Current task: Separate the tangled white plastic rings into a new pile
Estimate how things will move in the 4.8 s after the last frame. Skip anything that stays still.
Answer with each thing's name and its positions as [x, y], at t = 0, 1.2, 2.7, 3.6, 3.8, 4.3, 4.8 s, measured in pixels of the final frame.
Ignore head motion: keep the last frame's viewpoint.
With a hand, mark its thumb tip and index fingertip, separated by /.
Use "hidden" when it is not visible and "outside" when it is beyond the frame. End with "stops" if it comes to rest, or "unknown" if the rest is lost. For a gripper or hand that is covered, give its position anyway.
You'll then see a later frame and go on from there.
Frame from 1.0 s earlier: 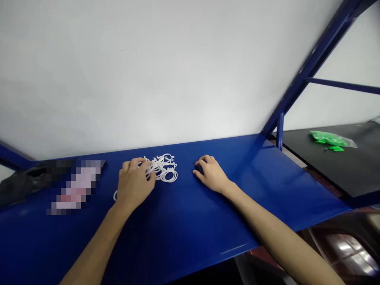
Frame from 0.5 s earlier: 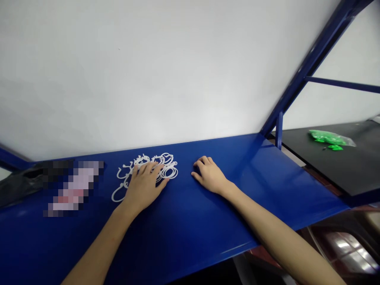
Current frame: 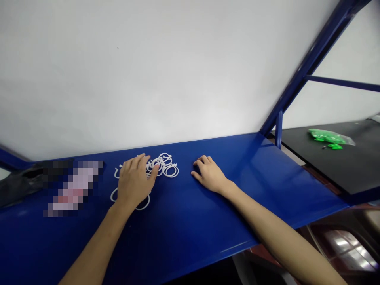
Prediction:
tangled pile of white plastic rings: [148, 169] [146, 169] [140, 174] [145, 168] [147, 170] [143, 172] [143, 172]
white plastic ring: hidden hidden hidden [183, 170] [188, 168] [177, 179] [177, 177]
left hand: [156, 165]/[150, 158] [156, 164]/[151, 158] [162, 175]/[162, 171] [164, 175]/[169, 169] [153, 173]/[157, 172] [173, 173]/[172, 171] [174, 175]/[174, 172]
right hand: [193, 172]/[194, 165] [192, 172]/[195, 165] [194, 166]/[196, 156] [185, 177]/[181, 178] [190, 175]/[187, 175] [179, 190]/[179, 185] [183, 178]/[183, 171]

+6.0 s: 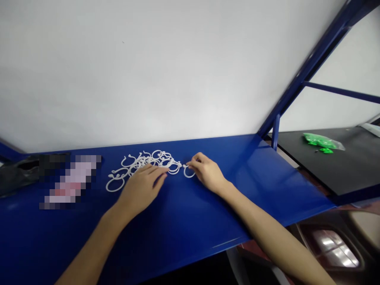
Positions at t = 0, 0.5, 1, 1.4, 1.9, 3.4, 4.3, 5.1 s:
white plastic ring: [189, 171] [210, 162] stops
white plastic ring: [173, 168] [173, 168] [180, 167] [183, 173] [185, 171] [210, 166] stops
white plastic ring: hidden hidden hidden hidden hidden [183, 169] [196, 166] [208, 162]
left hand: [165, 175]/[169, 173] [136, 196]/[137, 195] [175, 167]/[176, 165] [181, 168]/[179, 178] [180, 170]/[181, 171] [177, 167]/[178, 168] [167, 176]/[181, 172] [177, 167]/[177, 167]
right hand: [191, 166]/[187, 166] [209, 157]/[210, 153] [186, 170]/[186, 165] [187, 169]/[184, 168] [188, 168]/[182, 167] [186, 170]/[182, 160] [197, 162]/[193, 161] [187, 172]/[184, 163]

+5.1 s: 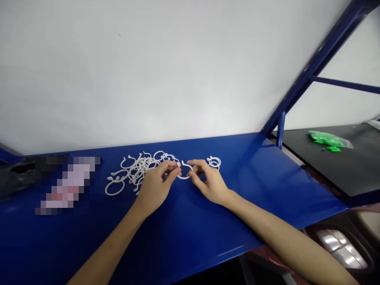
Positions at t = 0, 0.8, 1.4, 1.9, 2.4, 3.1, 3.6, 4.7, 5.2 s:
white plastic ring: [185, 171] [187, 168] [210, 161] [209, 159] [209, 159] [209, 159] hidden hidden hidden
white plastic ring: hidden hidden [173, 165] [184, 176] [183, 177] [187, 168] [209, 160] hidden [209, 159]
white plastic ring: hidden hidden hidden [184, 184] [183, 184] [182, 172] [175, 164] [190, 162] [187, 168]
white plastic ring: hidden hidden hidden [183, 187] [182, 186] [180, 175] [179, 173] [174, 176] [178, 170]
left hand: [179, 168]/[179, 169] [175, 168]/[178, 167] [170, 168]/[170, 170] [180, 169]/[180, 171] [180, 171]/[180, 173] [184, 177]/[182, 168] [174, 164]/[171, 161] [171, 171]/[173, 164] [181, 170]/[180, 164]
right hand: [191, 174]/[187, 164] [193, 168]/[187, 162] [202, 159]/[199, 155] [187, 175]/[186, 170] [187, 175]/[183, 174] [190, 167]/[187, 164] [211, 154]/[207, 149] [194, 163]/[193, 158] [188, 175]/[187, 156]

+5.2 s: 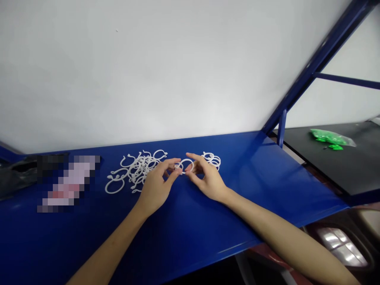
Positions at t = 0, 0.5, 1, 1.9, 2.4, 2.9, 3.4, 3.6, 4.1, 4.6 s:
white plastic ring: [186, 166] [179, 174] [181, 175] [201, 168] [200, 168] [200, 169] [200, 169] [200, 169] [200, 169] hidden
white plastic ring: [176, 169] [176, 169] [176, 169] [177, 167] [183, 173] [184, 178] [216, 153] [217, 155] hidden hidden
white plastic ring: [160, 155] [160, 155] [160, 155] [160, 155] [160, 155] [160, 155] [160, 155] [168, 159] [176, 165] [185, 172]
left hand: [180, 168]/[180, 162] [179, 166]/[176, 162] [182, 170]/[182, 167] [179, 168]/[181, 162] [182, 168]/[182, 168] [181, 172]/[185, 174] [172, 167]/[169, 154] [172, 169]/[175, 158] [173, 168]/[180, 163] [182, 168]/[182, 162]
right hand: [187, 173]/[186, 155] [185, 176]/[181, 172] [188, 177]/[183, 176] [190, 173]/[187, 161] [188, 173]/[183, 168] [189, 179]/[179, 177] [218, 149]/[211, 144] [217, 151]/[215, 151] [202, 159]/[200, 158] [190, 171]/[185, 166]

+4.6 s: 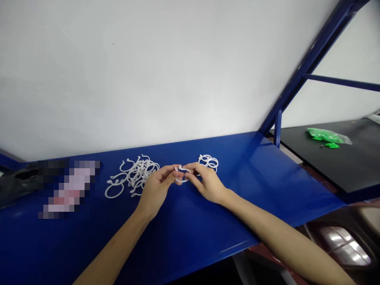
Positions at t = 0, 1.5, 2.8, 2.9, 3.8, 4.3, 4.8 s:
white plastic ring: [182, 175] [194, 164] [194, 164] [194, 164] hidden hidden hidden
white plastic ring: hidden [154, 169] [181, 173] [183, 176] [203, 160] hidden hidden
white plastic ring: hidden hidden hidden hidden hidden [158, 168] [172, 171]
left hand: [179, 171]/[180, 165] [152, 165]/[157, 162] [175, 170]/[176, 172] [177, 170]/[179, 175] [157, 171]/[157, 165] [157, 172]/[161, 165] [168, 166]/[168, 162]
right hand: [187, 174]/[183, 169] [201, 157]/[199, 157] [186, 176]/[179, 163] [186, 175]/[179, 169] [203, 157]/[200, 151] [201, 156]/[199, 153] [184, 179]/[180, 164]

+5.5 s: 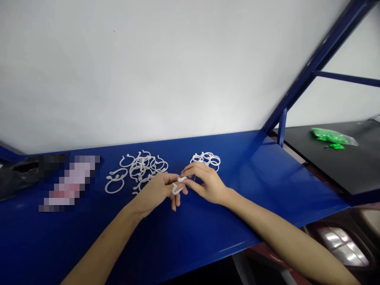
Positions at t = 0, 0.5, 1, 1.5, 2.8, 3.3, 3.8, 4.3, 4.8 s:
white plastic ring: [179, 185] [185, 174] [183, 177] [208, 156] hidden hidden hidden hidden hidden
white plastic ring: hidden hidden hidden hidden [178, 179] [186, 172] [187, 170] [187, 172] [181, 177]
white plastic ring: hidden hidden hidden hidden [174, 172] [162, 168] [171, 171] [176, 168] [176, 168]
left hand: [189, 182]/[187, 192] [183, 171]/[185, 174] [180, 174]/[184, 181] [168, 175]/[168, 167] [173, 165]/[174, 162] [163, 165]/[166, 159] [175, 173]/[177, 162] [183, 172]/[182, 171] [179, 171]/[180, 169]
right hand: [185, 181]/[182, 179] [190, 170]/[188, 169] [189, 177]/[184, 179] [209, 152]/[205, 151] [179, 188]/[181, 175] [188, 169]/[186, 164] [189, 168]/[185, 165] [191, 168]/[184, 163] [186, 177]/[182, 179]

